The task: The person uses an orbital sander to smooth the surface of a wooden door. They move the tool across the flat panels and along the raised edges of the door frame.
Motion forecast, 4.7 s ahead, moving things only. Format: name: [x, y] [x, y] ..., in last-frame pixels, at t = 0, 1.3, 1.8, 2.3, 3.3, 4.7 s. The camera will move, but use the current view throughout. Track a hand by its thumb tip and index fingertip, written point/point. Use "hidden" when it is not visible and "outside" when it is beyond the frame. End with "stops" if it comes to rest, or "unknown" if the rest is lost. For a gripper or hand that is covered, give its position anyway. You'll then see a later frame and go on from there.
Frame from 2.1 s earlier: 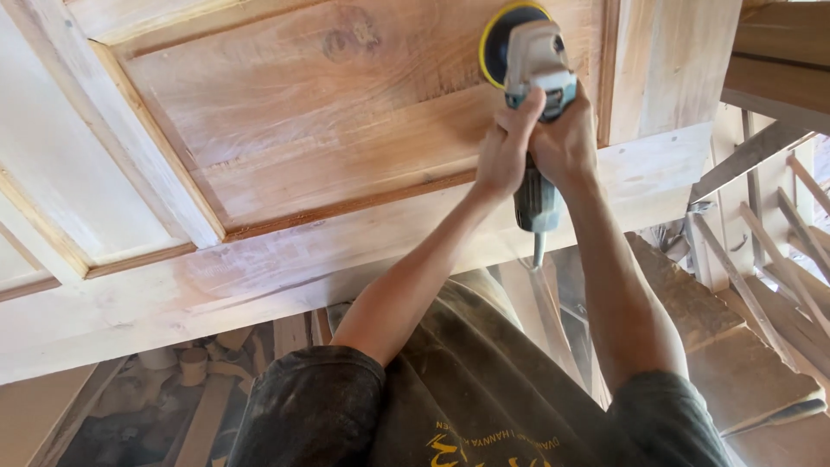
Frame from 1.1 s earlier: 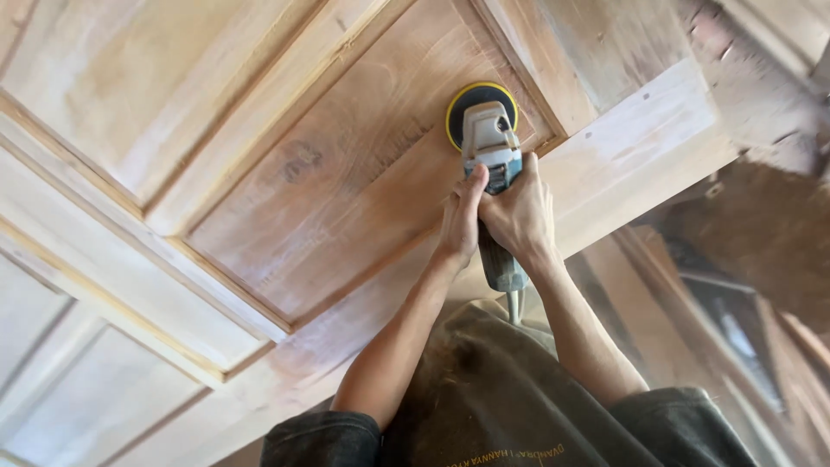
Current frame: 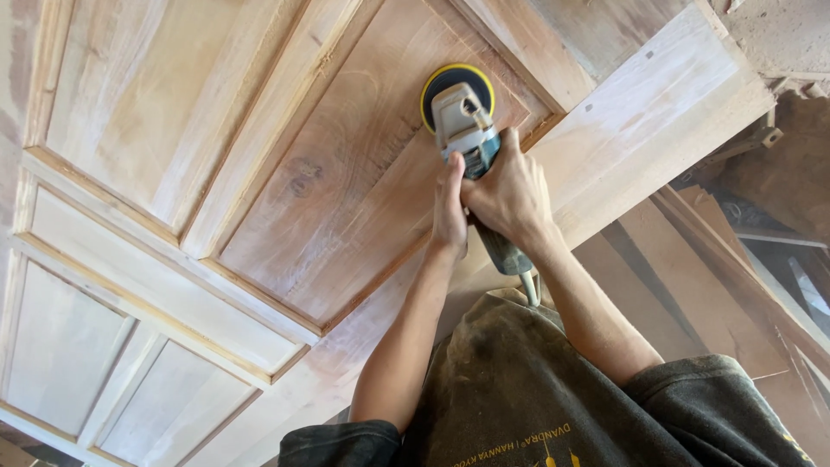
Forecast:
corded sander with yellow-rimmed disc: [475, 158] [368, 159] [348, 156] [350, 166] [347, 180] [343, 186]
left hand: [467, 139]/[465, 136] [324, 231]/[390, 154] [313, 233]/[386, 160] [317, 241]/[384, 170] [320, 248]/[383, 182] [307, 236]/[378, 222]
right hand: [451, 176]/[488, 150] [400, 176]/[368, 126] [392, 157]/[350, 117] [391, 168]/[352, 129] [380, 187]/[346, 143] [362, 183]/[339, 145]

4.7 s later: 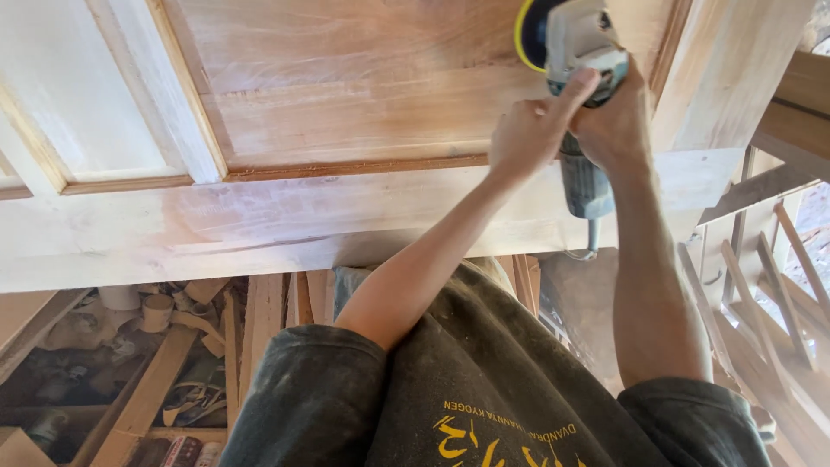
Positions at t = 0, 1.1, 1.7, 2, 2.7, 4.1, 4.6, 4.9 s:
corded sander with yellow-rimmed disc: [584, 88] [498, 136] [579, 153] [598, 157] [575, 157] [604, 151] [631, 86] [631, 59]
left hand: [585, 88]/[565, 141] [497, 129]/[474, 164] [588, 154]/[554, 186] [611, 146]/[568, 188] [584, 145]/[537, 176] [622, 141]/[567, 170] [671, 61]/[601, 116] [677, 32]/[605, 96]
right hand: [552, 100]/[587, 59] [463, 134]/[495, 131] [555, 144]/[573, 144] [584, 142]/[592, 146] [574, 146]/[581, 168] [588, 139]/[602, 156] [599, 75]/[617, 87] [602, 52]/[624, 42]

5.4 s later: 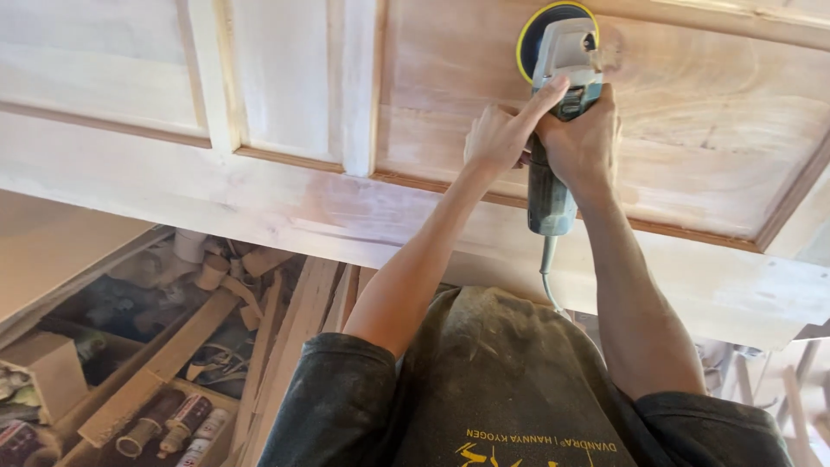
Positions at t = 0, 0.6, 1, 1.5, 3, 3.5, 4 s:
corded sander with yellow-rimmed disc: [562, 106] [522, 93] [523, 91] [515, 143] [578, 198] [504, 152] [497, 162]
left hand: [561, 90]/[539, 152] [514, 76]/[505, 128] [521, 77]/[524, 114] [511, 138]/[492, 178] [579, 201]/[559, 233] [485, 154]/[508, 182] [496, 160]/[493, 203]
right hand: [534, 107]/[572, 99] [502, 94]/[534, 82] [505, 90]/[529, 78] [486, 149]/[524, 128] [546, 192]/[575, 181] [486, 176]/[510, 139] [465, 168]/[501, 155]

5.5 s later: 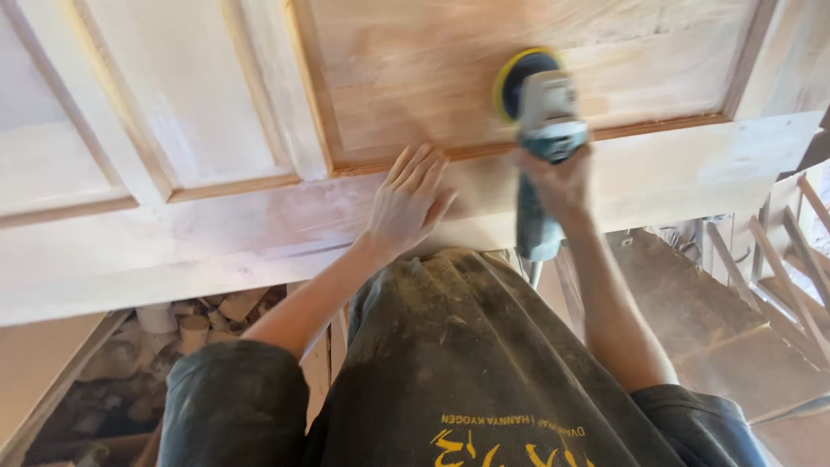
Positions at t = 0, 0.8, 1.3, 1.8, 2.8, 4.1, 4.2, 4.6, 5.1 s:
corded sander with yellow-rimmed disc: [546, 145] [534, 153] [491, 160] [525, 96] [423, 77] [439, 78] [450, 78] [547, 74] [563, 78]
left hand: [457, 190]/[446, 156] [421, 131]/[390, 77] [365, 88]/[333, 46] [392, 121]/[370, 82] [402, 83]/[436, 84] [416, 64]/[439, 66] [434, 63]/[453, 72] [555, 54]/[564, 71] [587, 55]/[554, 53]
right hand: [501, 146]/[526, 143] [503, 166]/[533, 136] [463, 181]/[491, 144] [495, 106]/[517, 75] [379, 85]/[420, 44] [400, 91]/[451, 69] [414, 91]/[464, 67] [514, 63]/[551, 64] [538, 64]/[580, 46]

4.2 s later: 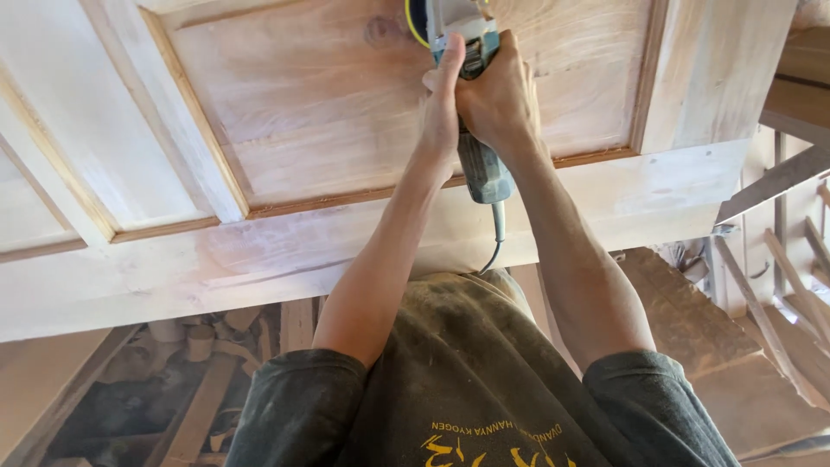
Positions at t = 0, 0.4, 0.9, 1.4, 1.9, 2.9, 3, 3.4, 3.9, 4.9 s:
corded sander with yellow-rimmed disc: [468, 67] [565, 70] [578, 77] [624, 138] [621, 144] [570, 48] [572, 37] [580, 36] [567, 26] [493, 41]
left hand: [457, 48]/[470, 62] [578, 47]/[581, 68] [607, 52]/[570, 52] [655, 117]/[604, 134] [663, 121]/[593, 130] [560, 30]/[547, 82] [565, 25]/[545, 62] [596, 9]/[582, 55] outside/[574, 23] [492, 15]/[501, 21]
right hand: [430, 78]/[482, 58] [532, 58]/[567, 61] [555, 60]/[596, 46] [607, 126]/[627, 143] [606, 140]/[617, 150] [533, 63]/[567, 30] [550, 44]/[582, 20] [543, 41]/[575, 32] [531, 27]/[564, 25] [462, 45]/[501, 38]

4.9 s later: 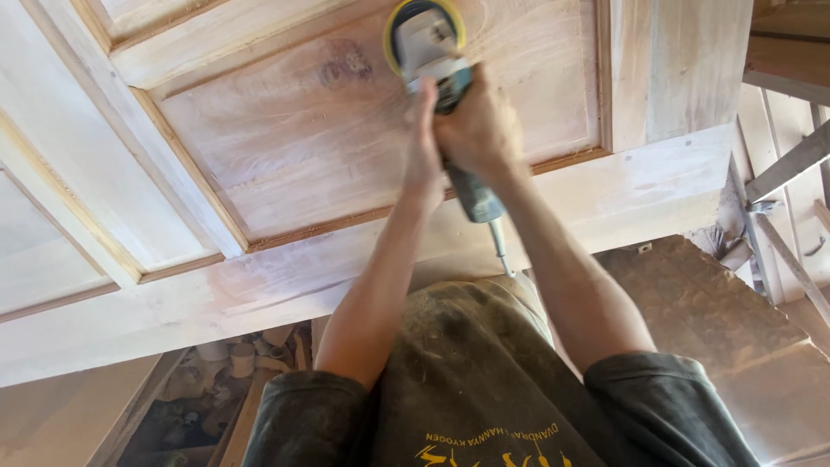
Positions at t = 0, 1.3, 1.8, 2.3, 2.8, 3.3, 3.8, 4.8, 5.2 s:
corded sander with yellow-rimmed disc: [447, 99] [506, 82] [567, 104] [436, 118] [477, 88] [500, 81] [370, 108] [363, 176] [368, 170]
left hand: [429, 91]/[455, 74] [496, 66]/[520, 81] [570, 93]/[576, 125] [415, 119]/[436, 103] [458, 85]/[498, 98] [486, 86]/[520, 103] [327, 117]/[384, 100] [331, 179]/[371, 170] [334, 173]/[370, 168]
right hand: [417, 108]/[461, 85] [470, 90]/[512, 78] [531, 113]/[564, 90] [407, 135]/[443, 90] [443, 101]/[475, 69] [474, 89]/[491, 71] [344, 127]/[382, 90] [343, 186]/[376, 165] [347, 180]/[384, 146]

